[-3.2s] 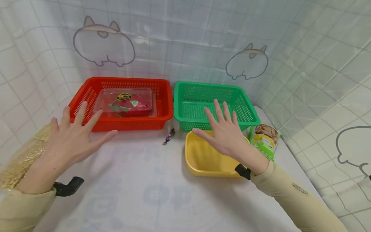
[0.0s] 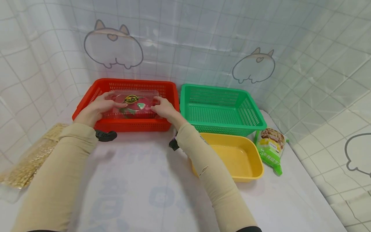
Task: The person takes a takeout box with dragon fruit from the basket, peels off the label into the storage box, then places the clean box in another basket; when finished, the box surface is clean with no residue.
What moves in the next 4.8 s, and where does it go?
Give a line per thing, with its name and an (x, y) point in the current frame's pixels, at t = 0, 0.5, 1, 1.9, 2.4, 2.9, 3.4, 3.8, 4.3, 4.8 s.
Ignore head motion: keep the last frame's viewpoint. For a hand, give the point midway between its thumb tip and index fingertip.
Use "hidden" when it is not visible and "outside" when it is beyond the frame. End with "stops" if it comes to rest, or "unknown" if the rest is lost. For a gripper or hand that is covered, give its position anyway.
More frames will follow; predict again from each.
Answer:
clear plastic box with dragon fruit: (133, 106) (133, 105) (131, 101) (132, 94) (131, 94) (131, 108) (130, 127) (129, 143) (132, 153) (133, 156)
black and yellow label sticker: (132, 99) (133, 99) (132, 92) (132, 82) (132, 82) (132, 95) (131, 117) (130, 134) (132, 145) (134, 147)
left hand: (113, 97) (108, 96) (107, 88) (100, 79) (93, 79) (91, 94) (93, 119) (95, 137) (98, 147) (104, 149)
right hand: (146, 102) (147, 101) (149, 95) (155, 84) (158, 82) (160, 95) (160, 115) (157, 132) (156, 142) (156, 145)

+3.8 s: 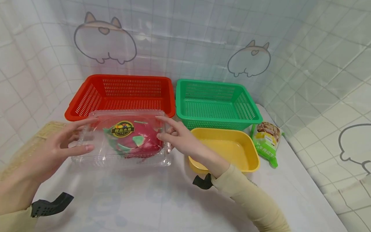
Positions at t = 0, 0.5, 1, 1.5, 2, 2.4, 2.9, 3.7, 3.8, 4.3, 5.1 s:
clear plastic box with dragon fruit: (122, 139) (126, 149) (126, 152) stops
black and yellow label sticker: (122, 129) (125, 140) (127, 142) stops
left hand: (86, 133) (91, 143) (97, 145) stops
right hand: (151, 127) (150, 137) (150, 140) (151, 141) (151, 141) (135, 142) (120, 137) (123, 138) stops

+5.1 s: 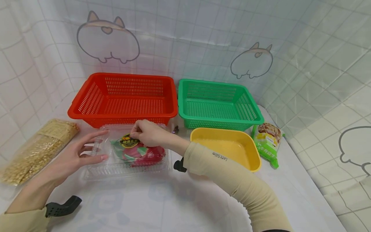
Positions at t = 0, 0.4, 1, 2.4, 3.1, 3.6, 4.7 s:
black and yellow label sticker: (129, 141) (129, 141) (129, 141) (130, 139) (136, 135) (152, 133) (182, 129)
right hand: (125, 138) (126, 137) (126, 137) (128, 135) (134, 132) (150, 128) (179, 127)

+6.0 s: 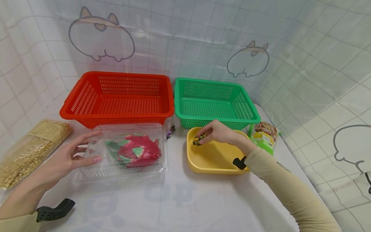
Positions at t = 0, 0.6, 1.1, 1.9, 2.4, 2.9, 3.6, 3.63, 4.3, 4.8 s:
black and yellow label sticker: (198, 140) (197, 145) (197, 146) stops
right hand: (193, 141) (192, 145) (193, 146) (191, 149) (190, 149) (192, 150) (196, 149) (196, 149) (198, 150) (199, 150)

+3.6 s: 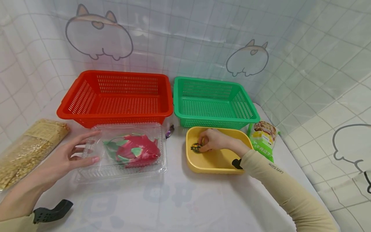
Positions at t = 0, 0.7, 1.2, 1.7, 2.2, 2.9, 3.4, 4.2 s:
right hand: (195, 149) (197, 149) (198, 149) (199, 149) (202, 148) (181, 129) (158, 135) (149, 141)

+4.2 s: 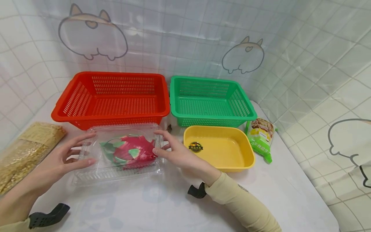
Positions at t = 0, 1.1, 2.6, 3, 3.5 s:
clear plastic box with dragon fruit: (119, 152) (122, 150) (146, 136) (155, 127) (168, 118)
left hand: (86, 147) (82, 144) (101, 130) (115, 120) (131, 107)
right hand: (147, 142) (150, 138) (173, 127) (182, 120) (194, 112)

